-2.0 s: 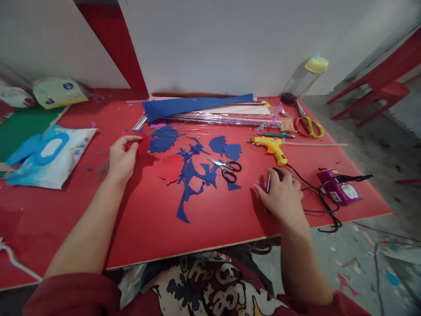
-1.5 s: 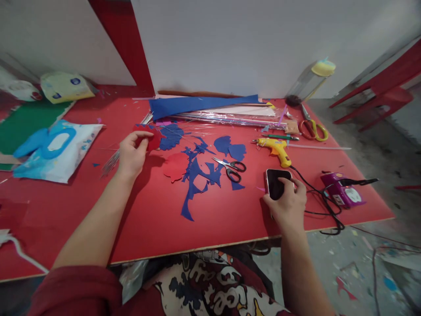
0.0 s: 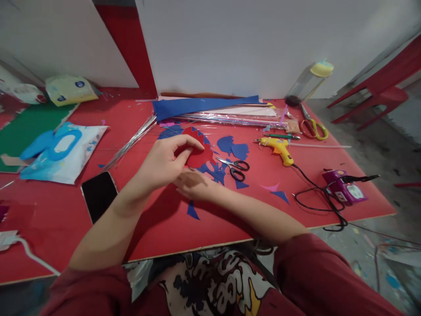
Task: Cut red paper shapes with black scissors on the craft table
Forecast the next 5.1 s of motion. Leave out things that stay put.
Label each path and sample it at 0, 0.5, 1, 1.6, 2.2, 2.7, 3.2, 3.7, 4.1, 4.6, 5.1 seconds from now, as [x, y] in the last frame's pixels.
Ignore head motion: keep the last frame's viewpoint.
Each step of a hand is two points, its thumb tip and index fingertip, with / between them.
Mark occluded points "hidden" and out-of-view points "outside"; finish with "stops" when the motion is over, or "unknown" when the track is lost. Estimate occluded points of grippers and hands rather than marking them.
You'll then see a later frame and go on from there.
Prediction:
red paper cutout: [199, 151] [198, 152] [197, 153] [198, 154] [202, 167] [206, 163] [212, 166] [216, 167] [220, 169] stops
black scissors: [235, 167] [233, 164] [235, 162] [231, 167] [228, 174] [230, 173] [234, 173] [235, 172] [238, 170] stops
left hand: [191, 150]/[202, 152] [191, 150]/[202, 153] [192, 151]/[202, 155] [194, 151]/[203, 154] [197, 162]/[207, 168] [203, 159]/[211, 164] [208, 162]/[216, 164] [209, 162]/[218, 158] [213, 166]/[222, 161] stops
right hand: [176, 185]/[174, 185] [237, 170]/[235, 166] [243, 166]/[238, 161] [232, 177]/[230, 168] [235, 183]/[225, 176] [238, 181]/[226, 173] [245, 180]/[226, 173] [244, 180]/[227, 174] [246, 175]/[225, 171] [247, 176]/[223, 175] [243, 178]/[225, 176]

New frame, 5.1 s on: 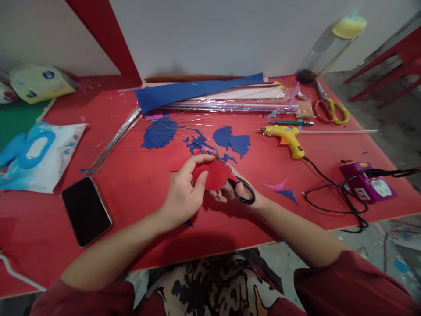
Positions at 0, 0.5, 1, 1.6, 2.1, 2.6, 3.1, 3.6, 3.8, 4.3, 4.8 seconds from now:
right hand: [239, 186]/[218, 180] [241, 187]/[219, 187] [244, 182]/[220, 197] [242, 185]/[220, 199] [246, 182]/[219, 195] [244, 179]/[220, 193] [240, 179]/[219, 183] [235, 185]/[214, 180] [239, 183]/[215, 190] [241, 183]/[216, 193] [248, 183]/[213, 189]

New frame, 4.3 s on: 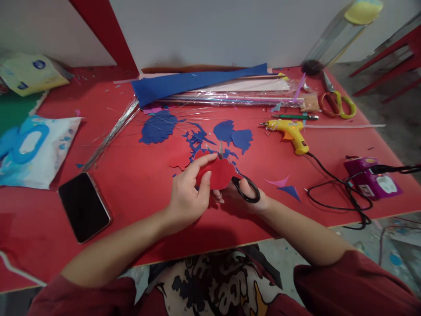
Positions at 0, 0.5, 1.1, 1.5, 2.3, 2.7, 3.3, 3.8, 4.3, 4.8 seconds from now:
left hand: [210, 172]/[218, 158] [210, 171]/[218, 156] [209, 172]/[217, 157] [208, 170]/[216, 157] [204, 168]/[211, 154] [205, 167]/[213, 152] [203, 167]/[209, 152] [204, 169]/[209, 153] [206, 170]/[210, 155] [209, 170]/[214, 155]
right hand: [244, 180]/[216, 189] [251, 179]/[214, 186] [248, 176]/[220, 192] [246, 176]/[221, 189] [243, 179]/[225, 184] [239, 181]/[224, 180] [237, 183]/[224, 182] [237, 183]/[224, 183] [236, 185]/[224, 184] [236, 184]/[224, 187]

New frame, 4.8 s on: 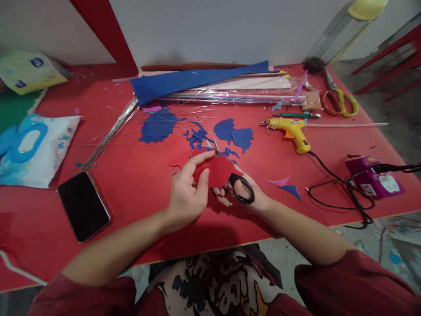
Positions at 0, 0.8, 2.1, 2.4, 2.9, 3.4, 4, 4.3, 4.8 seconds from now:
right hand: [236, 183]/[224, 187] [237, 184]/[224, 179] [239, 183]/[226, 178] [239, 183]/[227, 177] [239, 184]/[229, 178] [237, 185]/[226, 178] [234, 186]/[226, 179] [234, 186]/[225, 178] [233, 186]/[224, 176]

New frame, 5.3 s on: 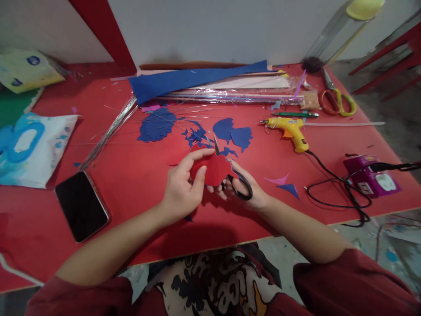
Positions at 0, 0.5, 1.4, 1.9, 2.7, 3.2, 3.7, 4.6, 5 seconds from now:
red paper cutout: [212, 169] [201, 171] [196, 176] [196, 177] [196, 176] [196, 177] [196, 177] [194, 177] [192, 180]
black scissors: [231, 177] [231, 174] [226, 180] [225, 179] stops
left hand: [206, 167]/[212, 152] [196, 168]/[212, 160] [189, 169]/[208, 168] [189, 169]/[208, 167] [187, 169]/[206, 166] [188, 169]/[206, 166] [188, 169]/[206, 166] [186, 169]/[203, 166] [186, 171]/[203, 168]
right hand: [232, 181]/[223, 175] [239, 182]/[225, 176] [230, 189]/[222, 182] [230, 189]/[223, 182] [231, 190]/[223, 183] [230, 191]/[222, 182] [229, 190]/[223, 183] [225, 193]/[220, 182] [230, 192]/[220, 184]

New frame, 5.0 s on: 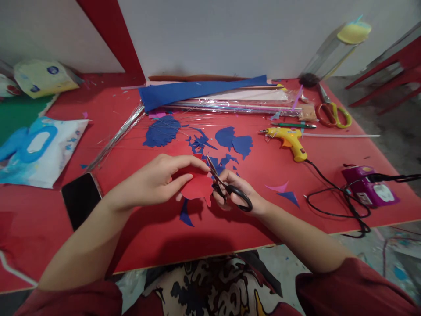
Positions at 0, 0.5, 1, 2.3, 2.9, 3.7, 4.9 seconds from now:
left hand: [190, 175]/[206, 172] [193, 178]/[210, 178] [194, 178]/[210, 178] [195, 178]/[209, 176] [194, 178]/[209, 176] [194, 178]/[210, 174] [195, 182]/[209, 183]

